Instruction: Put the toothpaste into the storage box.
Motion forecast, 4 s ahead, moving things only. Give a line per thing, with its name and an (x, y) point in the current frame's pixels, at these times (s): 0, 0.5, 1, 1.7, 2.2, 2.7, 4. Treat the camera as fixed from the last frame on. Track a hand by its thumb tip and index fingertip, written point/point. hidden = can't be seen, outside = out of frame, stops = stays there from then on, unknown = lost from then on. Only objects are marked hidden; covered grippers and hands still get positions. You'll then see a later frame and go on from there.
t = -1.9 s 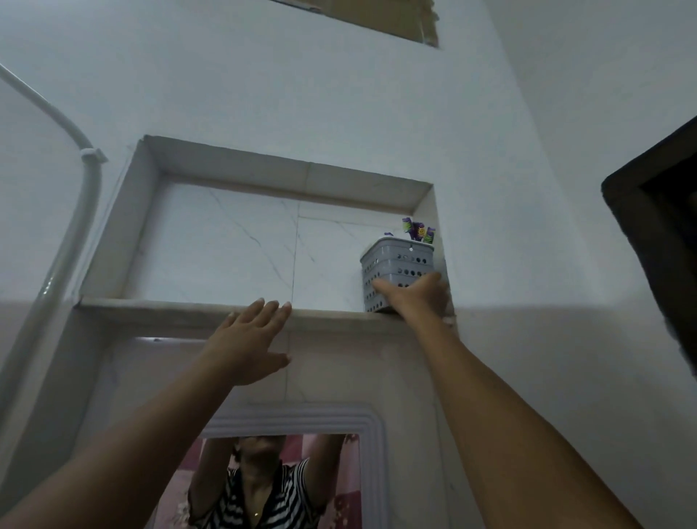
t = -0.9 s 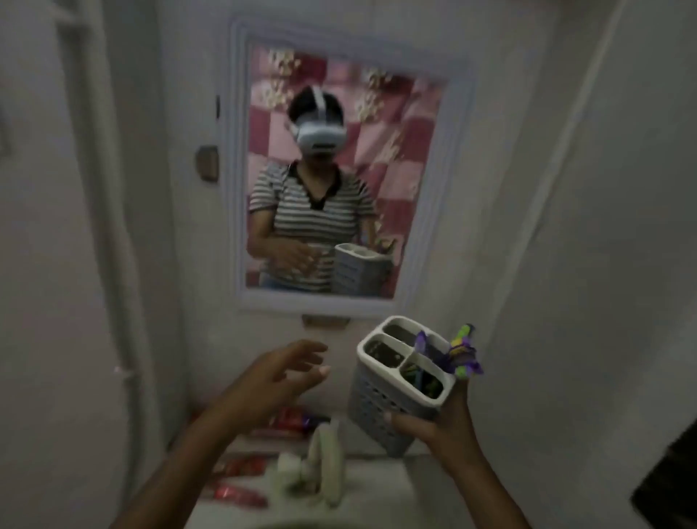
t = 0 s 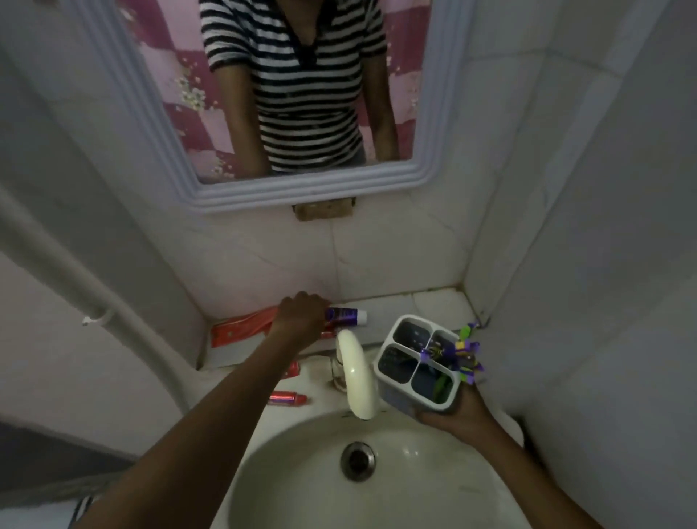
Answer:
purple and red Colgate toothpaste tube: (335, 316) (355, 295) (411, 324) (405, 339) stops
small red toothpaste tube: hidden hidden hidden (312, 313) (321, 303) (409, 327) hidden
large orange-red toothpaste tube: (244, 326) (244, 326) (244, 326) (244, 326) (244, 326) (244, 326) (334, 272)
left hand: (328, 326)/(321, 315) (343, 310)/(349, 292) (411, 317)/(414, 313) (304, 335)/(303, 329) (336, 322)/(328, 297) (400, 307)/(391, 298) (320, 295)/(327, 261)
right hand: (413, 416)/(423, 386) (444, 358)/(424, 359) (406, 409)/(416, 362) (411, 407)/(427, 371) (411, 410)/(425, 381) (411, 406)/(423, 381) (408, 409)/(421, 376)

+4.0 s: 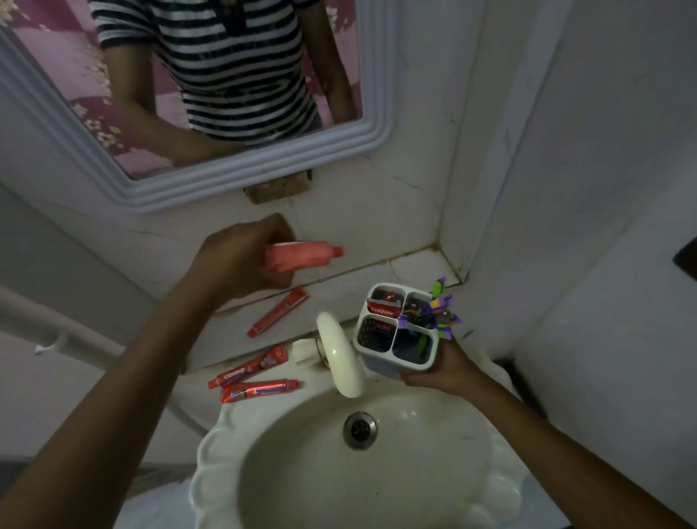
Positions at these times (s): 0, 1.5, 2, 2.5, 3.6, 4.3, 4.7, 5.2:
grey perforated storage box with toothbrushes: (397, 330) (396, 331) (395, 339) (397, 330) (393, 328) (394, 330) (396, 337) outside
purple and red Colgate toothpaste tube: (383, 309) (382, 307) (382, 306) (382, 306) (378, 308) (378, 307) (382, 304) outside
large orange-red toothpaste tube: (296, 256) (413, 345) (411, 345) (415, 345) (410, 348) (409, 345) (410, 339) outside
red Closeup toothpaste tube: (251, 366) hidden (388, 298) hidden hidden hidden hidden hidden
red Closeup toothpaste tube: (259, 389) (259, 389) (259, 389) (270, 387) (380, 335) hidden hidden hidden
slim red toothpaste tube: (279, 312) (279, 312) (279, 312) (279, 312) (284, 310) (353, 301) (377, 343) hidden
right hand: (400, 376)/(409, 342) (397, 373)/(406, 333) (403, 382)/(409, 333) (400, 375)/(406, 340) (402, 383)/(409, 329) (400, 373)/(405, 338) (398, 383)/(412, 323) (421, 22)/outside

